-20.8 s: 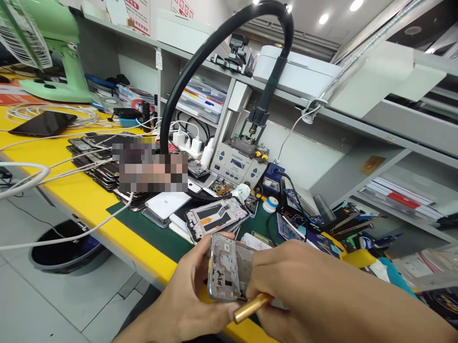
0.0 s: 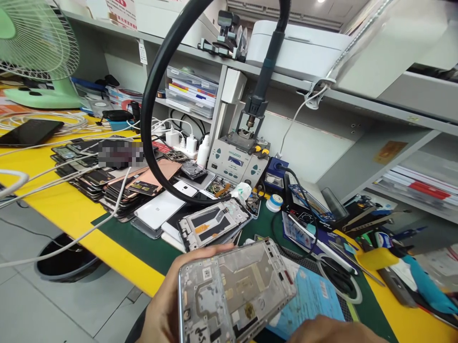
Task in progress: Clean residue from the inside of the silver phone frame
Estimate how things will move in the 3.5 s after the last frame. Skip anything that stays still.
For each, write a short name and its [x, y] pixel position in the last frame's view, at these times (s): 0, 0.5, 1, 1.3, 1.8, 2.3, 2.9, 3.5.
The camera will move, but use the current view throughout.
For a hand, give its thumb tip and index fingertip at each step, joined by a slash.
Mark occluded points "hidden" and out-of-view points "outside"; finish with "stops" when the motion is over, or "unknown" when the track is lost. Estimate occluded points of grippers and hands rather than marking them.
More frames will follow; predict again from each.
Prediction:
silver phone frame: [236, 289] [250, 278] [263, 268] [292, 259] [320, 209] [295, 211] [292, 213] [289, 211]
gold-handled craft knife: hidden hidden [319, 300] [342, 293] [341, 250] [316, 244] stops

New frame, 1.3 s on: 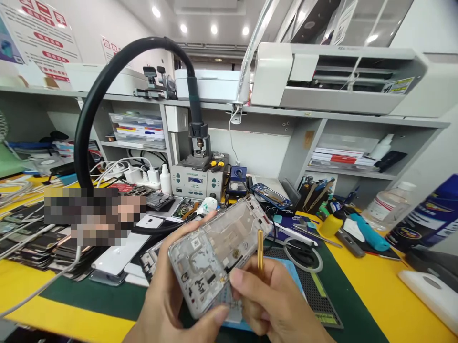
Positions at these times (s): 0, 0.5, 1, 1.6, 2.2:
silver phone frame: [220, 252] [240, 204] [233, 210] [232, 212] [228, 212]
gold-handled craft knife: [260, 265] [261, 230] [254, 232] stops
left hand: [224, 287]/[196, 223] [221, 204]/[230, 209] [217, 208]/[216, 230] [218, 208]/[222, 228] [217, 204]/[219, 227]
right hand: [231, 264]/[239, 290] [228, 226]/[225, 240] [223, 228]/[221, 246] [224, 230]/[225, 249] [226, 231]/[230, 251]

